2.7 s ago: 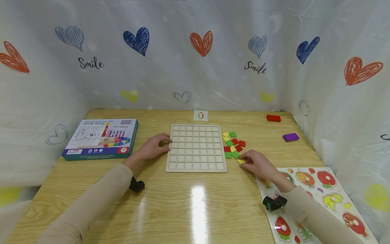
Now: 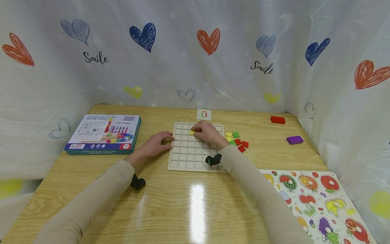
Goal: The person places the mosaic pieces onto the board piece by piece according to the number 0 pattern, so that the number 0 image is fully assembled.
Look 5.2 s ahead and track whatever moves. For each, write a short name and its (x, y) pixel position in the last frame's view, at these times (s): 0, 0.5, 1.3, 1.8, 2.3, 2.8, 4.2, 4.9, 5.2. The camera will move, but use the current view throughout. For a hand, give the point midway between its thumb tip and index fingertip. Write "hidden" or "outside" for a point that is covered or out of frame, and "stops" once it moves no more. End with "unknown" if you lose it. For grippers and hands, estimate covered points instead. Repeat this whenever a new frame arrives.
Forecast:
yellow curved mosaic tile: (229, 134) (229, 134) (229, 134) (229, 134) (229, 134) (229, 134) (238, 131) (237, 131) (233, 129)
right hand: (191, 132) (192, 131) (227, 139) (236, 139) (234, 132) (228, 133) (236, 132) (235, 131) (231, 130)

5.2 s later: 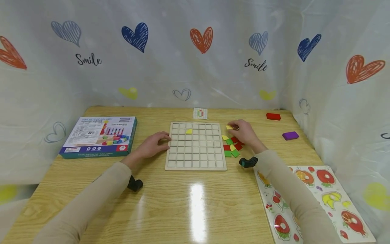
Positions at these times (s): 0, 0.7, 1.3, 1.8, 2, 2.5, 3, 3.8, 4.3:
yellow curved mosaic tile: (229, 127) (212, 131) (205, 131) stops
right hand: (227, 128) (208, 132) (201, 133) (199, 131) (200, 131) (199, 131) (199, 132) (205, 129) (233, 130)

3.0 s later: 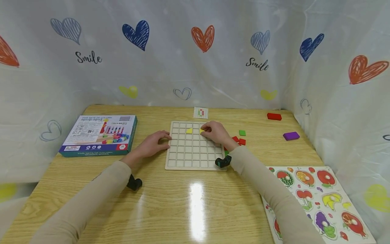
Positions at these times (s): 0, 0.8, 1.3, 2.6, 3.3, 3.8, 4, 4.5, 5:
red square mosaic tile: (243, 142) (243, 142) (243, 142) (243, 142) (243, 141) (244, 140) (246, 139) (233, 132) (209, 134)
right hand: (200, 131) (206, 129) (234, 130) (241, 141) (242, 142) (243, 140) (245, 139) (231, 132) (207, 134)

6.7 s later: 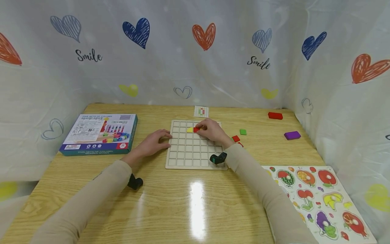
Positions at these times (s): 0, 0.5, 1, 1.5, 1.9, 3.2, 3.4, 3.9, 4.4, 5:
red square mosaic tile: (241, 144) (241, 144) (241, 144) (241, 144) (241, 144) (246, 146) (246, 146) (245, 143) (224, 137) (205, 134)
right hand: (195, 130) (202, 127) (227, 132) (243, 141) (244, 146) (244, 146) (244, 147) (243, 142) (223, 137) (204, 133)

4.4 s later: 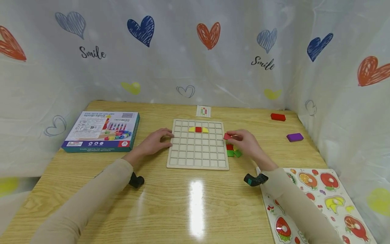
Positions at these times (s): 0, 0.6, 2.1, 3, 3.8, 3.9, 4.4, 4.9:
red square mosaic tile: (227, 137) (207, 134) stops
right hand: (226, 137) (206, 133) (204, 135) (205, 135) (242, 138) (243, 139) (237, 139) (239, 142)

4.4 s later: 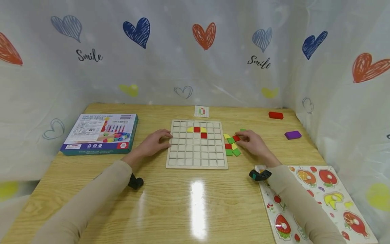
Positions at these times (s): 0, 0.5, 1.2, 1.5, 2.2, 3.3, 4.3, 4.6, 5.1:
red square mosaic tile: (236, 138) (238, 140) (240, 140) (240, 140) (221, 139) (204, 142) stops
right hand: (235, 138) (237, 141) (239, 140) (240, 139) (221, 139) (203, 142) (206, 139) (218, 132) (231, 138)

